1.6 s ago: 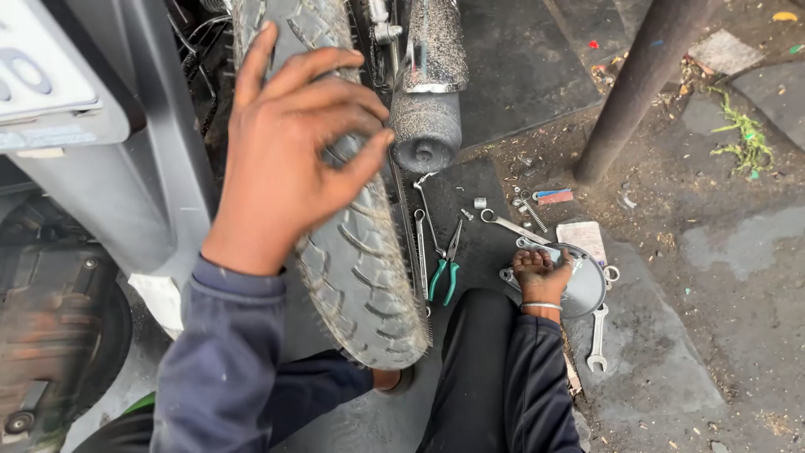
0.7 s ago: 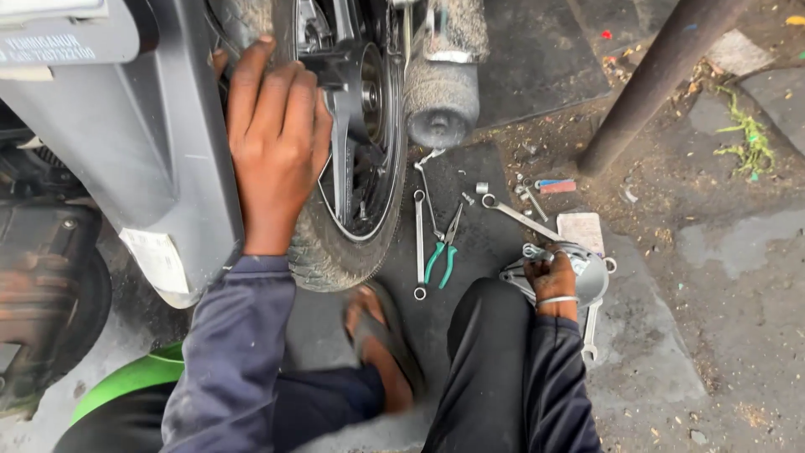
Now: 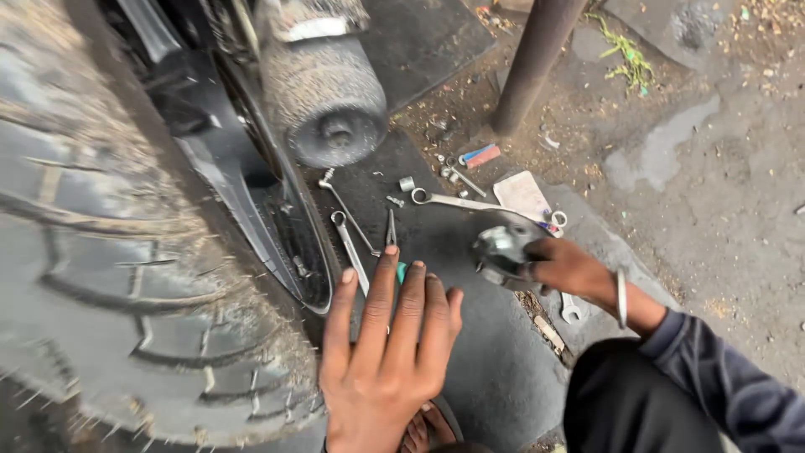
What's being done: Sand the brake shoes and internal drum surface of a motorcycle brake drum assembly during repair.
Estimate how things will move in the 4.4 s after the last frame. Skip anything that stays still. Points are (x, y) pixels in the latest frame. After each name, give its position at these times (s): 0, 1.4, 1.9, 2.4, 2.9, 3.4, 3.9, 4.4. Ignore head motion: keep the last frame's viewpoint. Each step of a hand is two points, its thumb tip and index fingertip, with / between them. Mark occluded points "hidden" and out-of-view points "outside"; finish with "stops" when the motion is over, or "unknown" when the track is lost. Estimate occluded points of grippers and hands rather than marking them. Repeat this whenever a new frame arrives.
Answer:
round metal brake shoe plate assembly: (509, 254) (472, 265) (466, 261) (441, 248) (443, 294) (445, 273) (464, 271) (466, 279)
folded red and blue sandpaper: (479, 155) (479, 155) (479, 155) (479, 155) (479, 155) (472, 132) (449, 245) (442, 270)
left hand: (449, 289)/(427, 287) (475, 298)/(431, 259) (469, 294)/(423, 258) (434, 322)/(411, 305) (436, 324)/(404, 313) (462, 292)/(401, 263) (463, 253)/(436, 234) (453, 244)/(443, 250)
right hand: (524, 272)/(523, 258) (518, 279)/(511, 260) (502, 273)/(506, 252) (474, 231)/(461, 250) (486, 302)/(512, 299) (496, 145)/(481, 135) (490, 259)/(480, 252) (475, 268)/(472, 251)

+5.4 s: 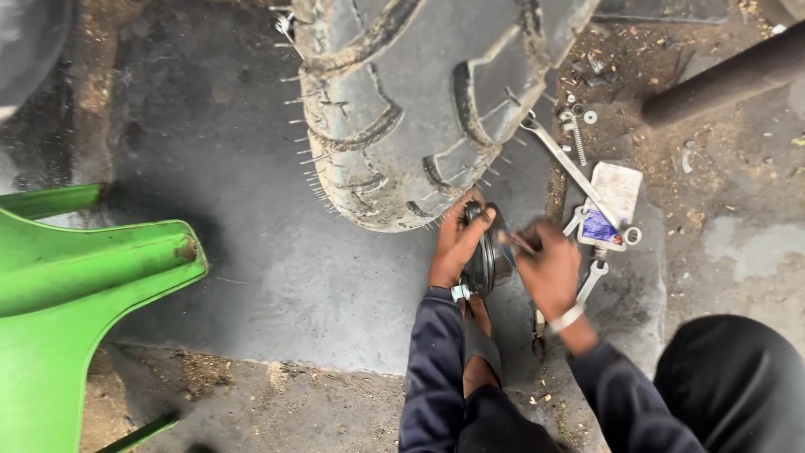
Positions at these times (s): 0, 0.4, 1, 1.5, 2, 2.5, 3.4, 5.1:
round metal brake shoe plate assembly: (485, 252) (491, 259) (502, 260) (509, 258) (490, 249) (493, 259) (456, 252) hidden
folded red and blue sandpaper: (517, 243) (510, 218) (526, 222) (550, 226) (525, 258) (513, 218) (462, 262) hidden
green plastic stool: (57, 308) (57, 308) (57, 308) (57, 308) (57, 308) (57, 308) (57, 308) (445, 422)
left hand: (492, 211)/(487, 209) (506, 221)/(494, 223) (517, 219)/(515, 205) (520, 222)/(516, 208) (483, 210)/(481, 203) (481, 217)/(483, 211) (430, 217)/(426, 202) outside
right hand: (510, 238)/(527, 245) (514, 216)/(525, 215) (526, 231)/(536, 210) (530, 231)/(546, 239) (513, 267)/(537, 274) (500, 234)/(525, 204) (485, 248)/(497, 266) unknown

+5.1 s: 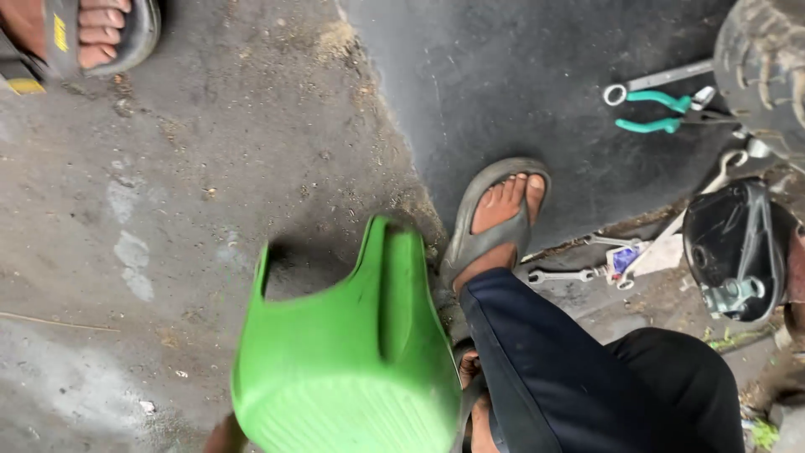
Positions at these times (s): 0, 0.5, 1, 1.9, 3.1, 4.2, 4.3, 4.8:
green plastic stool: (346, 359) (350, 432) outside stops
left hand: (200, 377)/(206, 358) (308, 448)/(287, 391) unknown

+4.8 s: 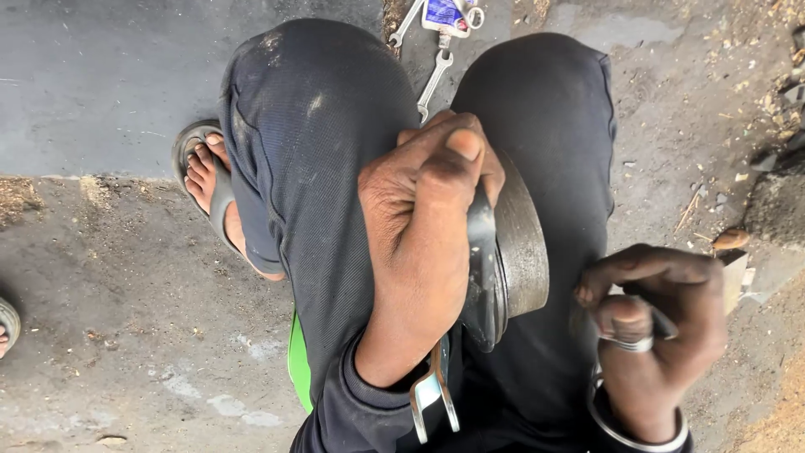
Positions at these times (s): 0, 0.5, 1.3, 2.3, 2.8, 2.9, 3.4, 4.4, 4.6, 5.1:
round metal brake shoe plate assembly: (503, 252) (503, 267) (506, 281) (502, 258) (497, 254) (503, 268) (525, 278) (460, 226) (457, 225) (388, 233)
folded red and blue sandpaper: (654, 321) (564, 325) (560, 337) (547, 329) (523, 312) (522, 312) (531, 289) (554, 272) (559, 262) (526, 254)
left hand: (454, 139)/(476, 218) (475, 139)/(485, 220) (482, 161)/(474, 237) (480, 172)/(478, 251) (470, 149)/(466, 225) (477, 159)/(475, 222) (512, 180)/(511, 209) (487, 269)/(460, 262) (487, 264)/(457, 259) (373, 205)/(374, 181)
right hand: (629, 288)/(638, 261) (505, 322)/(567, 293) (515, 303)/(571, 310) (515, 286)/(553, 299) (528, 288)/(566, 288) (532, 282)/(569, 279) (543, 287)/(562, 273) (549, 252)/(588, 210) (558, 233)/(597, 182) (523, 222)/(547, 216)

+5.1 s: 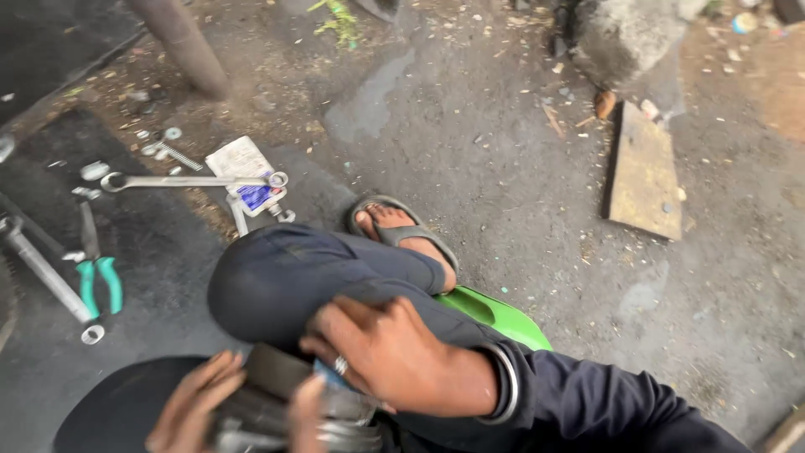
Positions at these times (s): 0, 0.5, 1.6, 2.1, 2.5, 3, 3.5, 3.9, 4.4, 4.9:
round metal brake shoe plate assembly: (283, 405) (286, 397) (257, 430) (276, 452) hidden hidden hidden hidden (257, 442) (235, 442)
folded red and blue sandpaper: (332, 375) (331, 397) (353, 392) (325, 414) hidden hidden hidden hidden (412, 331) (396, 327)
left hand: (247, 404)/(237, 381) (224, 418)/(239, 411) (171, 413)/(253, 392) (188, 405)/(259, 399) (216, 404)/(255, 404) (240, 379)/(268, 387) (243, 357)/(216, 336) (197, 430)/(230, 388) (183, 404)/(227, 401) (156, 431)/(233, 411)
right hand: (311, 354)/(322, 333) (300, 365)/(301, 339) (327, 346)/(316, 327) (269, 370)/(246, 311) (274, 341)/(255, 290) (327, 339)/(320, 312) (348, 352)/(339, 313) (352, 358)/(339, 314) (392, 313)/(397, 304) (402, 361)/(390, 313)

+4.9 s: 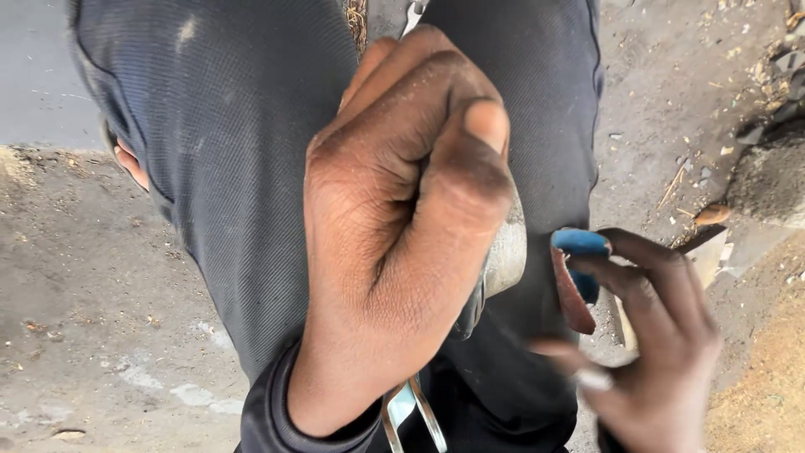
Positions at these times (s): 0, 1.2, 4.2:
round metal brake shoe plate assembly: (497, 258) (503, 308) (394, 248)
folded red and blue sandpaper: (575, 274) (520, 109) (445, 193)
left hand: (487, 147)/(454, 210) (534, 159)/(488, 181) (417, 351)/(376, 315)
right hand: (544, 308)/(584, 256) (525, 203)/(504, 151) (469, 255)/(409, 210)

